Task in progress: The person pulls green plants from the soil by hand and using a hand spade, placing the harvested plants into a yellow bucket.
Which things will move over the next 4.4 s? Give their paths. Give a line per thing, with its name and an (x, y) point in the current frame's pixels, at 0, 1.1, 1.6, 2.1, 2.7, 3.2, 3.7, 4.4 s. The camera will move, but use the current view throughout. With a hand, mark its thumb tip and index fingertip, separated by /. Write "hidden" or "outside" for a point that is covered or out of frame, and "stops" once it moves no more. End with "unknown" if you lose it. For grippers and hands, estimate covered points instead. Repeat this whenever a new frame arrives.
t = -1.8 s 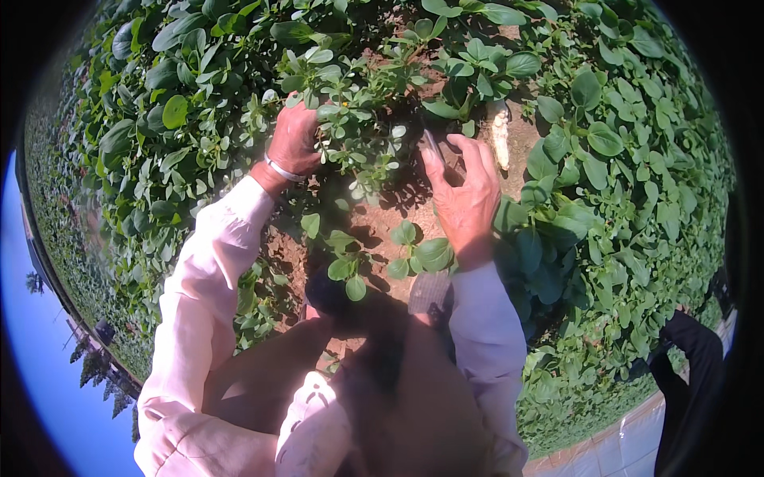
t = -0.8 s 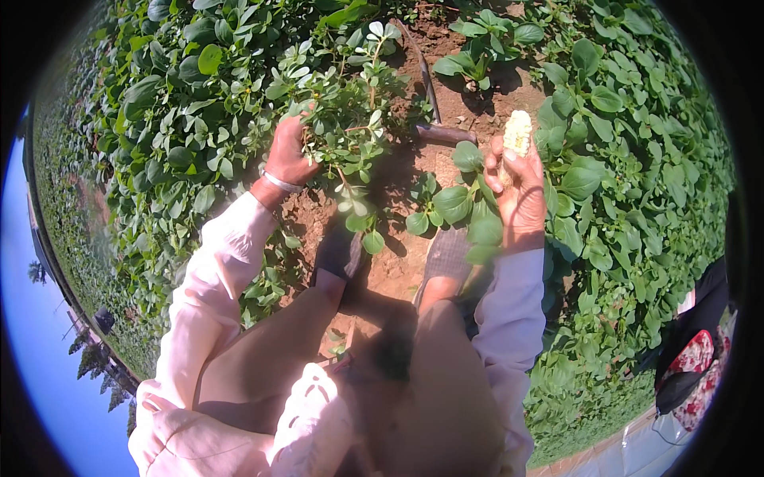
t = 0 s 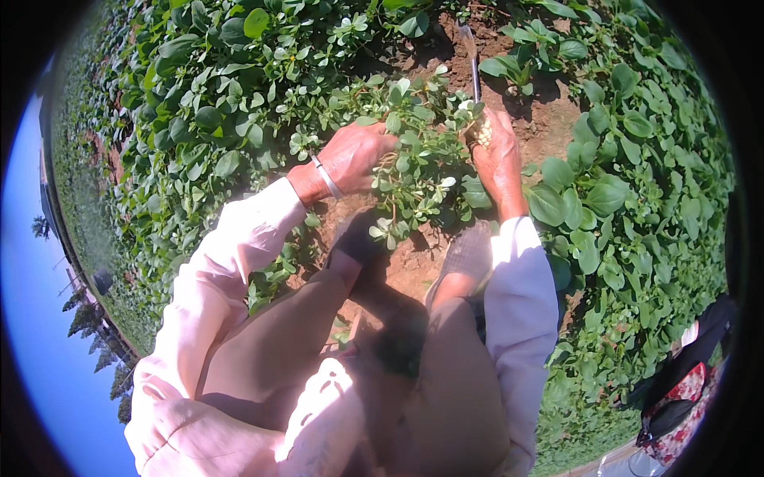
hand spade with wooden handle: (476, 86) (379, 92) (111, 289) (117, 334) (127, 375) (157, 400) (187, 404) (216, 400)
pale corn cob: (482, 131) (459, 96) hidden hidden (118, 398) (148, 419) (199, 407) (239, 391)
bunch of small-leaved green plants: (418, 149) (206, 235) (195, 425) (267, 432) (262, 438) (266, 421) (271, 439) (271, 439)
left hand: (389, 175)/(394, 154) (221, 239)/(219, 237) (204, 422)/(203, 424) (273, 426)/(280, 430) (260, 437)/(257, 441) (273, 414)/(275, 410) (216, 417)/(206, 406) (235, 387)/(233, 377)
right hand: (476, 137)/(478, 113) (429, 112)/(439, 109) (126, 293)/(128, 277) (122, 357)/(120, 341) (126, 389)/(123, 371) (160, 409)/(156, 405) (210, 403)/(198, 393) (222, 394)/(221, 386)

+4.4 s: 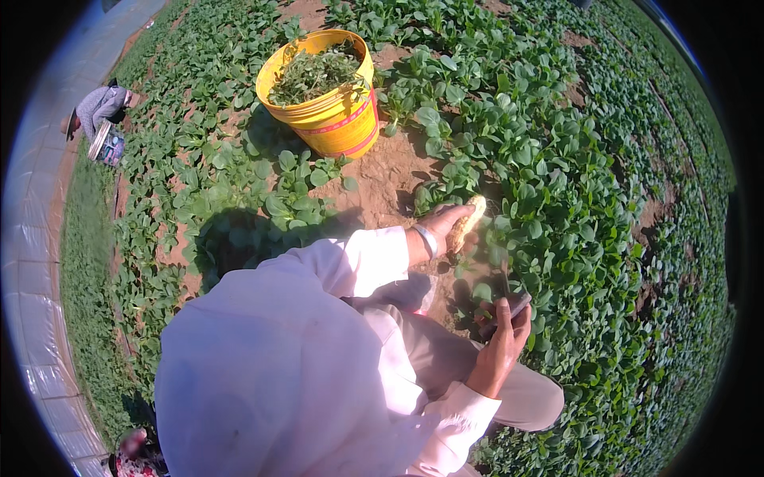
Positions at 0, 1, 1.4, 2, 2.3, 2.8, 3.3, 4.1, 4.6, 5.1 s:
hand spade with wooden handle: (513, 301) (602, 402) outside (438, 475) (442, 473) (456, 469) (464, 463) (474, 453) (476, 451) (485, 452)
left hand: (469, 205)/(477, 213) (481, 226)/(482, 227) (515, 307)/(515, 307) (474, 454)/(472, 460) (481, 446)/(480, 452) (484, 446)/(488, 445) (498, 440)/(502, 435) (510, 427)/(515, 417) (507, 418)/(508, 413) (516, 414)/(513, 411)
right hand: (505, 298)/(508, 297) (596, 421)/(582, 425) outside (431, 476)/outside (434, 472)/(436, 476) (445, 466)/(451, 471) (452, 463)/(458, 467) (463, 453)/(468, 457) (475, 447)/(478, 450) (482, 453)/(482, 455)

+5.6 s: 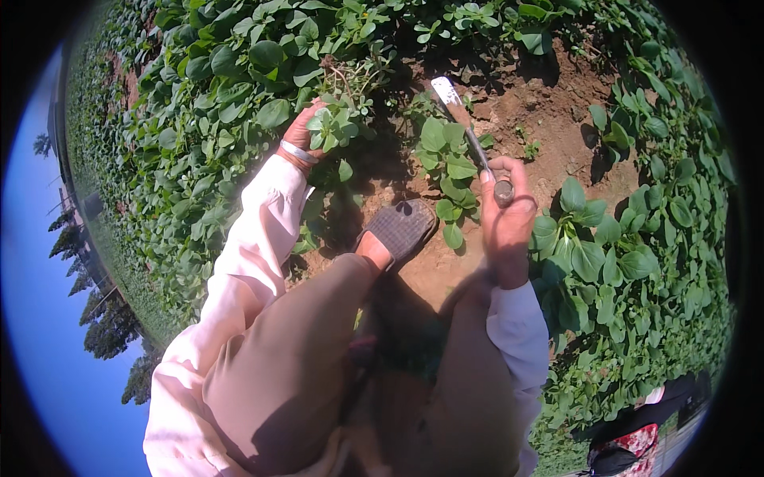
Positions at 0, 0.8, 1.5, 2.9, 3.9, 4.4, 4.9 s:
hand spade with wooden handle: (479, 151) (487, 181) (468, 178) (529, 229) (471, 202) (406, 110) (425, 119)
bunch of long-stemmed green plants: (344, 101) (425, 93) (422, 114) (513, 104) (399, 141) (368, 82) (340, 81)
left hand: (329, 105)/(340, 97) (430, 149)/(410, 113) (422, 124)/(418, 108) (480, 115)/(497, 88) (383, 173)/(392, 145) (347, 87)/(344, 75) (346, 85)/(339, 71)
right hand: (485, 177)/(492, 169) (492, 214)/(501, 187) (474, 204)/(477, 185) (530, 246)/(535, 245) (483, 229)/(487, 218) (420, 139)/(421, 117) (433, 135)/(438, 127)

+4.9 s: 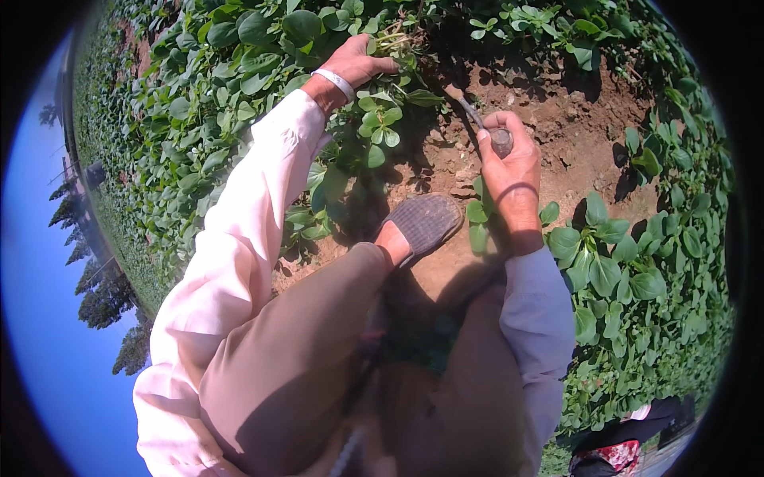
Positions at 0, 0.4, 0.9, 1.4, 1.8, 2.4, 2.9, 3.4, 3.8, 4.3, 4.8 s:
hand spade with wooden handle: (476, 119) (470, 146) (483, 138) (521, 162) (488, 145) (513, 161) (440, 131) (419, 110) (431, 103) (487, 206) (429, 158)
bunch of long-stemmed green plants: (389, 66) (389, 91) (456, 80) (439, 91) (420, 80) (451, 127) (345, 79) (369, 66) (367, 58) (438, 126) (365, 92)
left hand: (397, 71)/(389, 56) (394, 93)/(396, 77) (434, 97)/(432, 82) (440, 105)/(436, 92) (420, 90)/(412, 75) (432, 138)/(442, 124) (352, 98)/(350, 86) (364, 85)/(358, 80) (374, 77)/(362, 74) (403, 149)/(410, 130) (346, 121)/(345, 104)
right hand: (482, 136)/(488, 129) (479, 172)/(484, 156) (485, 174)/(492, 150) (530, 191)/(535, 179) (496, 185)/(502, 159) (505, 162)/(512, 156) (457, 168)/(455, 142) (436, 140)/(435, 117) (442, 113)/(447, 103) (487, 207)/(487, 196) (446, 190)/(446, 167)

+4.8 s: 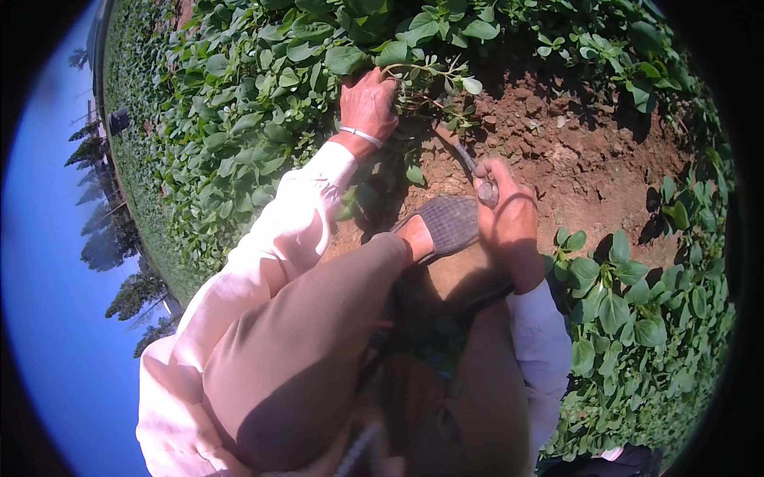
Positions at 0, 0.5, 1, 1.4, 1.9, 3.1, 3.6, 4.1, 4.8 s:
hand spade with wooden handle: (468, 161) (435, 126) (428, 164) (414, 167) (393, 160) (340, 111) (442, 173) (566, 281) (597, 397)
bunch of long-stemmed green plants: (412, 81) (360, 81) (324, 116) (323, 153) (334, 145) (147, 316) (229, 324) hidden hidden
left hand: (388, 106)/(390, 89) (361, 91)/(356, 82) (324, 112)/(329, 100) (314, 156)/(324, 148) (333, 150)/(334, 134) (146, 324)/(137, 325) (237, 333)/(231, 332) (234, 333)/(236, 335) (244, 240)/(244, 225)
right hand: (480, 196)/(483, 173) (438, 138)/(440, 120) (448, 189)/(439, 164) (441, 197)/(425, 171) (415, 183)/(404, 161) (383, 127)/(374, 113) (473, 188)/(486, 140) (536, 278)/(553, 255) (593, 428)/(601, 428)

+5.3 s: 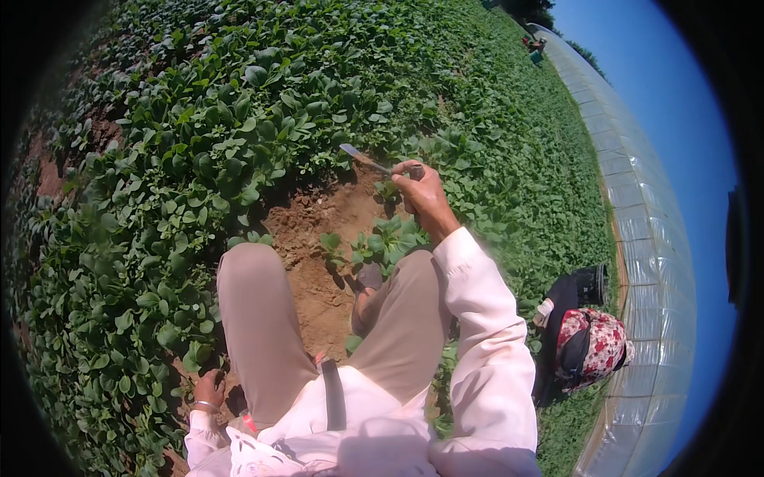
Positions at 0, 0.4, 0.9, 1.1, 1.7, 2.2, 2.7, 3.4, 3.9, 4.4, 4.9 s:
hand spade with wooden handle: (382, 168) (391, 174) (332, 181) (301, 181) (265, 201) (311, 204) (285, 185) (274, 194) (267, 200) (305, 203) (288, 197)
left hand: (224, 383)/(220, 373) (228, 381)/(225, 373) (248, 382)/(244, 375) (244, 384)/(241, 377) (234, 388)/(229, 384) (190, 356)/(188, 351) (247, 185)/(250, 177) (245, 190)/(242, 184) (243, 206)/(240, 207) (259, 191)/(259, 183) (265, 183)/(267, 176)
right hand: (396, 180)/(395, 175) (403, 186)/(403, 179) (351, 197)/(350, 190) (317, 195)/(315, 189) (284, 209)/(283, 202) (318, 213)/(317, 207) (291, 196)/(289, 191) (286, 210)/(282, 200) (276, 211)/(274, 204) (307, 212)/(307, 211) (285, 199)/(286, 196)

